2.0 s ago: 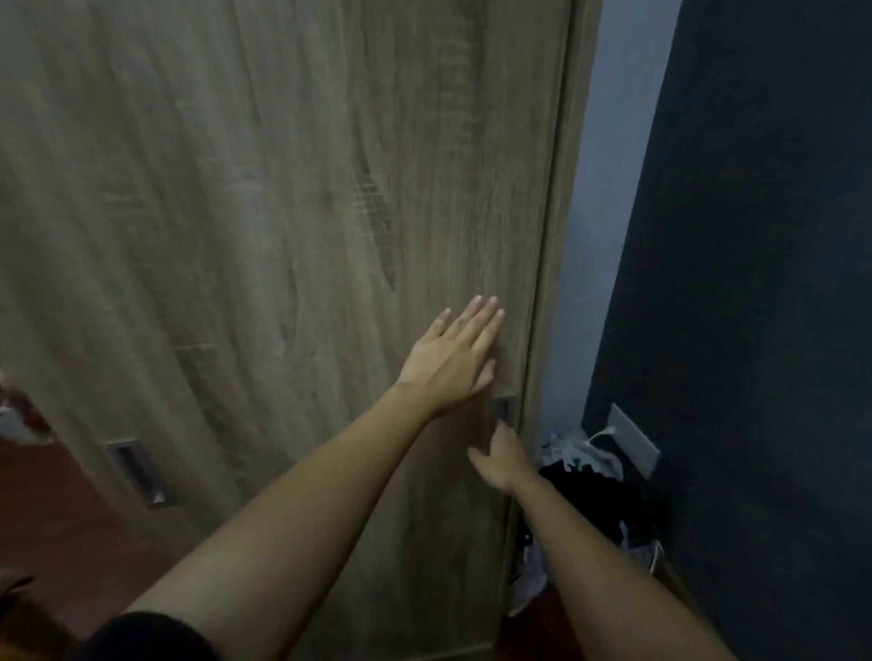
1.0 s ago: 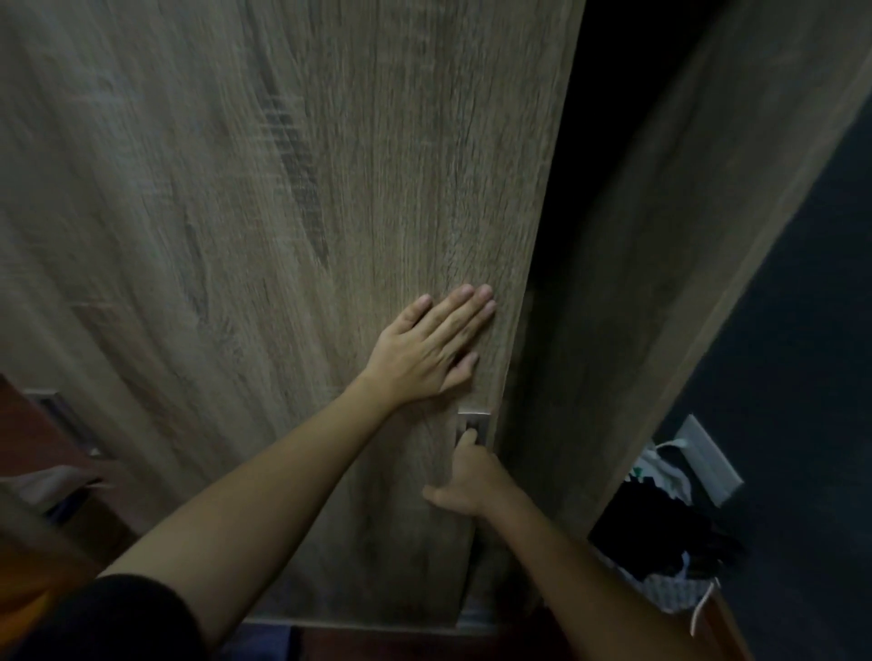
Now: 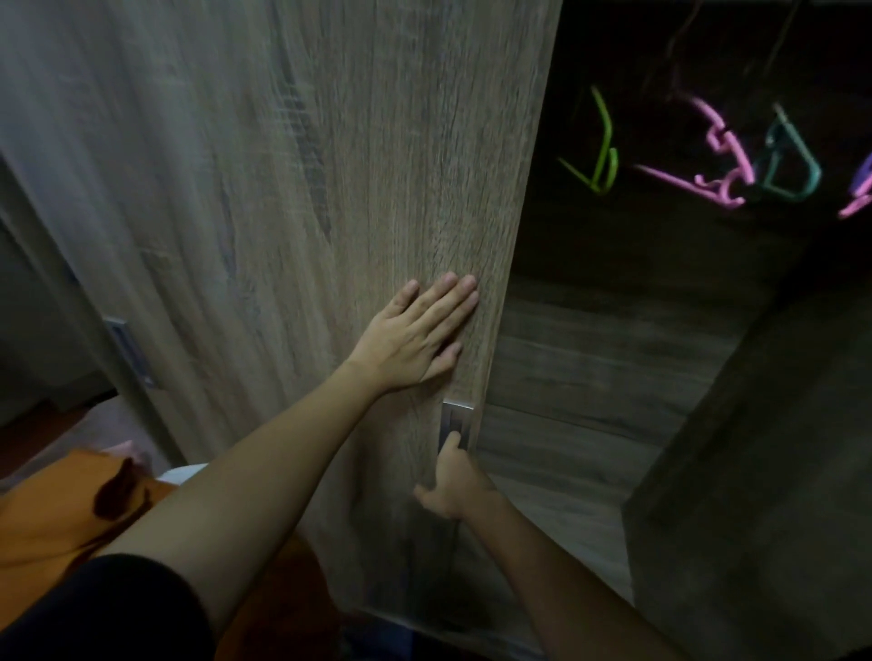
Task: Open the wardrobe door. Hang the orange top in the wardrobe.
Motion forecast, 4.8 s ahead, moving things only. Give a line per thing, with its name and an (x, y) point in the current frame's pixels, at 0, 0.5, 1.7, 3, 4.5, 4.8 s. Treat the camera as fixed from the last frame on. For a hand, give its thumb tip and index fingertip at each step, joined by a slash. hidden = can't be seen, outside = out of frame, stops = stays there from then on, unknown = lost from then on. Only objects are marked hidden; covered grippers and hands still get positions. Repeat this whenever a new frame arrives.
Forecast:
wooden sliding wardrobe door: (266, 266) (253, 264) (227, 243) stops
orange T-shirt: (68, 525) (68, 525) outside (750, 535) outside outside
lime green plastic hanger: (597, 147) (597, 147) (597, 147) (597, 147) (597, 147) (612, 99)
left hand: (461, 340)/(474, 287) (427, 335)/(445, 283) outside (686, 102)/(682, 110) (665, 87)/(617, 59) (627, 97)/(588, 98)
right hand: (411, 481)/(456, 424) (392, 490)/(435, 429) outside/(2, 470) (692, 324)/(660, 313) outside/(802, 173) outside/(811, 168)

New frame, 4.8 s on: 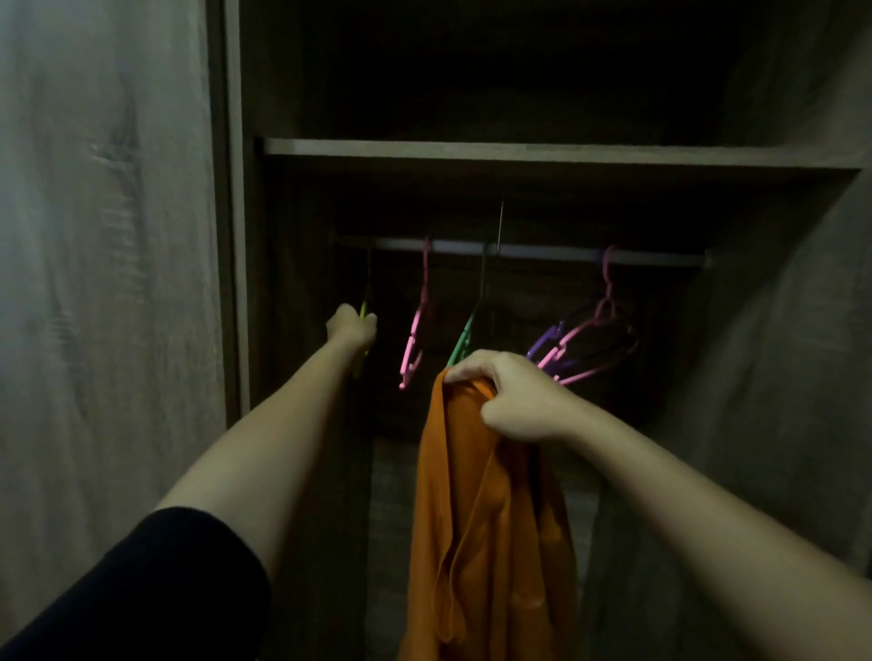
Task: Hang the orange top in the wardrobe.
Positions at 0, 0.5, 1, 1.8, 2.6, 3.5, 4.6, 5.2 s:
orange T-shirt: (490, 545) (456, 615) outside outside outside outside outside outside
lime green plastic hanger: (364, 313) (329, 329) (99, 513) (118, 652) (156, 626) (278, 480) outside (226, 601)
left hand: (371, 313)/(354, 311) (309, 365)/(302, 367) outside outside outside outside (107, 660)/(153, 587) (47, 657)/outside
right hand: (484, 406)/(434, 369) (465, 465)/(423, 424) (387, 518)/(386, 467) (357, 522)/(305, 470) (244, 553)/(293, 500) (348, 444)/(370, 422) (331, 655)/(339, 659) (415, 594)/(422, 594)

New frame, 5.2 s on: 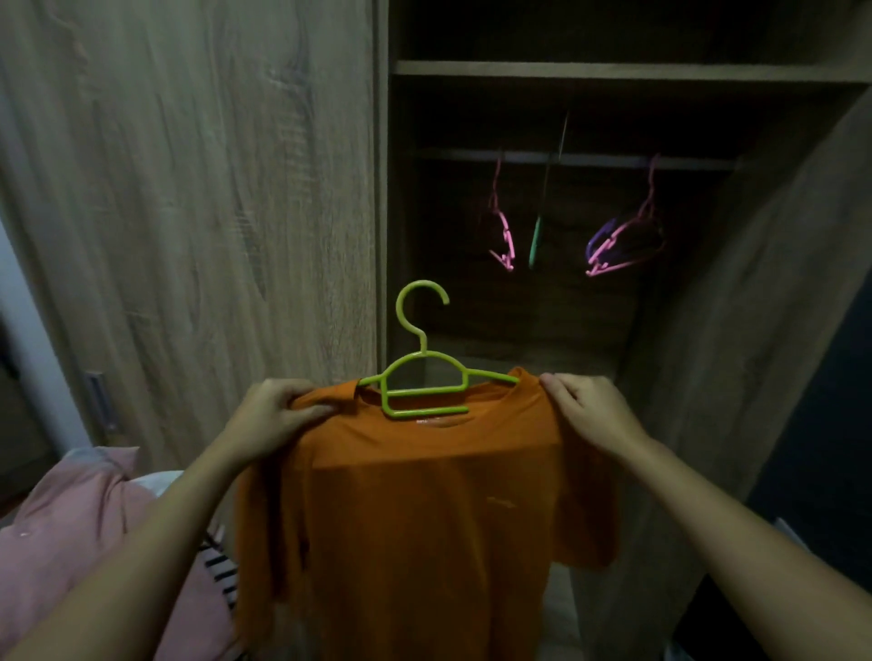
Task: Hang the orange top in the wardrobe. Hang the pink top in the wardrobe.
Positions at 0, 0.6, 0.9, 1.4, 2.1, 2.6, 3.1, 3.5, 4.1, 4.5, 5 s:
orange T-shirt: (429, 538) (422, 523) (404, 519) (418, 524) (438, 529) (456, 431) (472, 348) (446, 351) (428, 338) stops
lime green plastic hanger: (424, 384) (414, 356) (395, 350) (418, 359) (453, 351) (467, 253) (467, 172) (460, 192) hidden hidden hidden
pink polo shirt: (82, 545) (82, 545) (82, 545) (82, 545) (82, 545) (82, 545) (82, 545) (82, 545) (82, 545) (82, 545) outside
left hand: (335, 407)/(329, 413) (296, 377)/(311, 377) (274, 374)/(288, 372) (298, 381)/(310, 374) (355, 368)/(349, 389) (460, 300)/(453, 293) (485, 229)/(478, 192) (488, 240)/(482, 212) (322, 437)/(300, 407) (60, 551)/(25, 520) (11, 594)/outside
right hand: (541, 376)/(534, 387) (541, 378)/(539, 363) (597, 385)/(581, 398) (563, 391)/(558, 373) (500, 350)/(497, 341) (449, 265)/(461, 262) (454, 179)/(457, 175) (450, 206)/(450, 205) (342, 361)/(337, 337) (145, 499)/(135, 479) (103, 468)/(99, 473)

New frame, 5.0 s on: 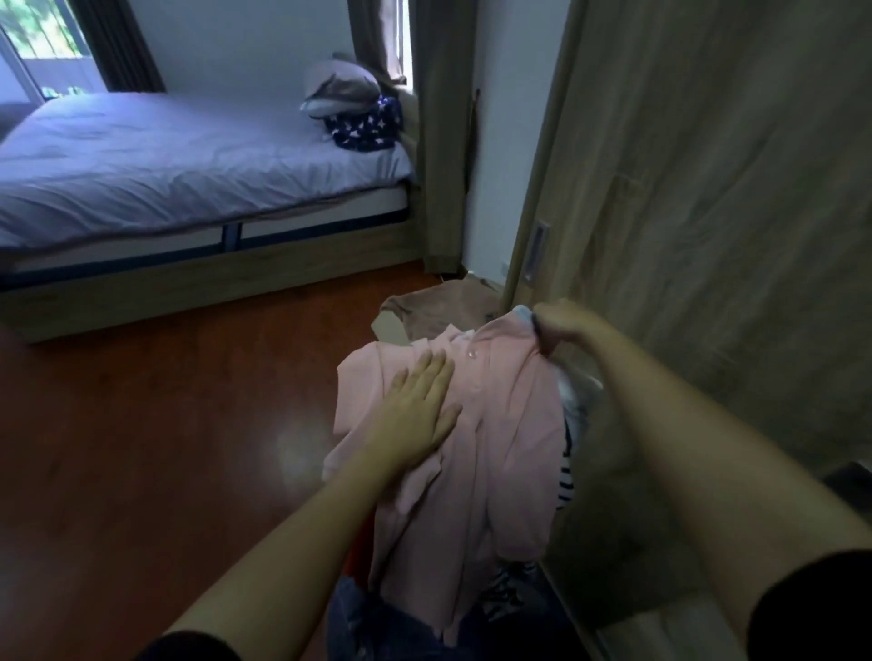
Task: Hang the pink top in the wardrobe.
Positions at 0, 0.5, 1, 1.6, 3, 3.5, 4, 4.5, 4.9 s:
pink polo shirt: (456, 457) (455, 457) (449, 479) hidden hidden hidden hidden outside outside
left hand: (454, 398)/(446, 353) (453, 404)/(446, 359) (437, 350)/(444, 339) (796, 531)/(724, 448) outside outside outside outside outside
right hand: (537, 332)/(534, 336) (494, 297)/(503, 323) (554, 325)/(534, 318) outside unknown

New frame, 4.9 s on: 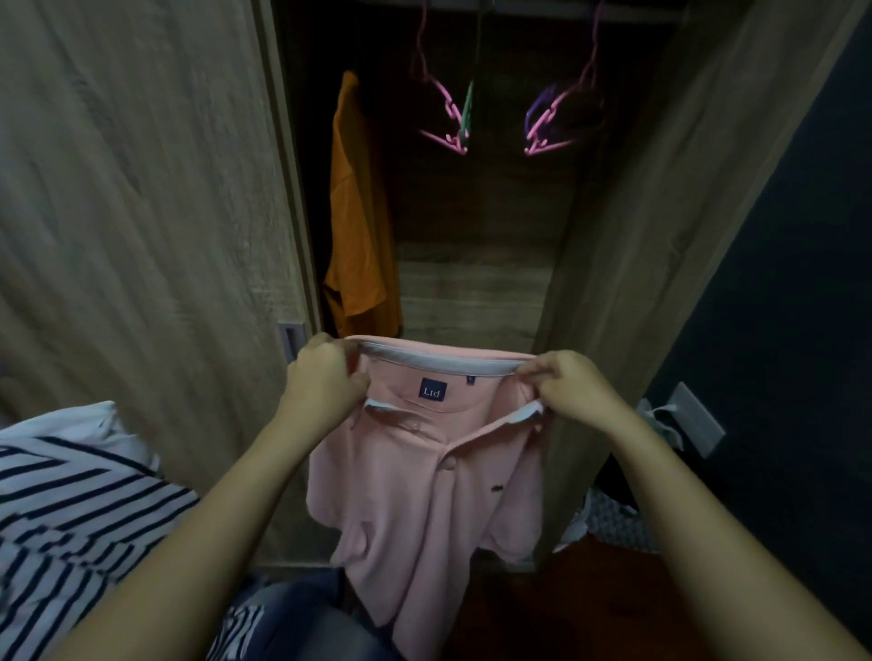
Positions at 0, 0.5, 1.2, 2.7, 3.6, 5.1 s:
pink polo shirt: (429, 491) (510, 366) (533, 300) (495, 385) (479, 433) (493, 418)
pink plastic hanger: (440, 106) (440, 106) (430, 71) (374, 258) (423, 279) (544, 297)
left hand: (355, 368)/(353, 349) (431, 126)/(438, 136) (437, 59)/(427, 59) (327, 301)/(326, 304) (360, 331)/(352, 306) (383, 355)/(390, 303)
right hand: (544, 377)/(514, 368) (532, 246)/(512, 234) (561, 188)/(544, 172) (513, 286)/(497, 283) (433, 241)/(460, 250) (568, 278)/(554, 259)

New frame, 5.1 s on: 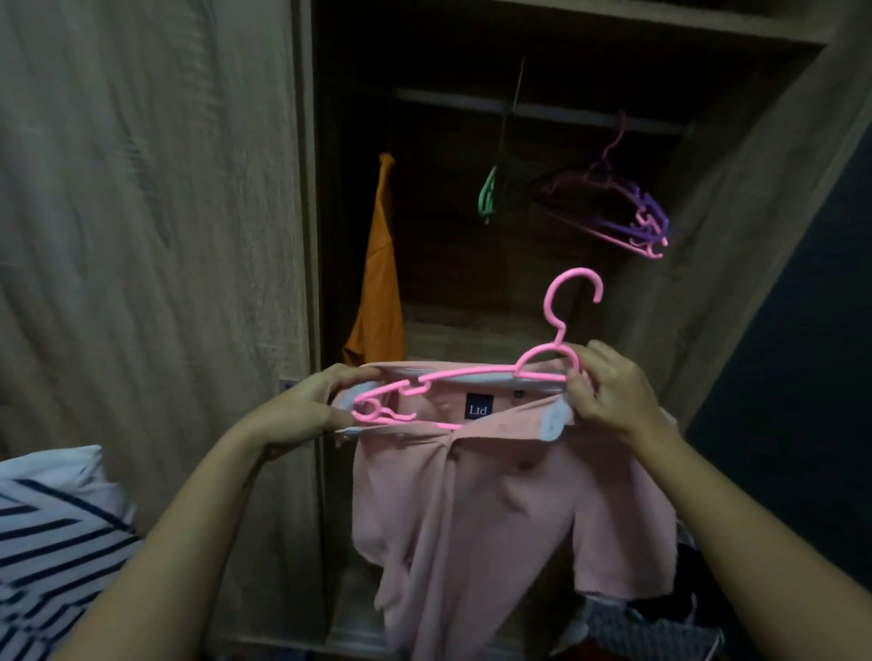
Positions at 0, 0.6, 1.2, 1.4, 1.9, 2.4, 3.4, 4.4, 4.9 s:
pink polo shirt: (484, 511) (475, 508) (423, 451) (420, 461) (448, 478) (441, 481) (424, 475) (457, 308) (454, 290)
pink plastic hanger: (545, 382) (503, 343) (428, 272) (405, 288) (464, 313) (472, 311) (448, 311) (461, 127) (454, 140)
left hand: (375, 434)/(389, 377) (454, 403)/(444, 350) (329, 287)/(320, 295) (314, 305)/(298, 316) (370, 323)/(379, 310) (348, 316)/(366, 323) (342, 341)/(313, 360) (479, 214)/(457, 166) (466, 199)/(453, 172)
right hand: (570, 367)/(557, 345) (527, 320)/(516, 315) (598, 332)/(612, 317) (632, 312)/(622, 315) (556, 332)/(559, 349) (567, 318)/(568, 336) (566, 317)/(560, 310) (435, 152)/(433, 130) (434, 156)/(432, 150)

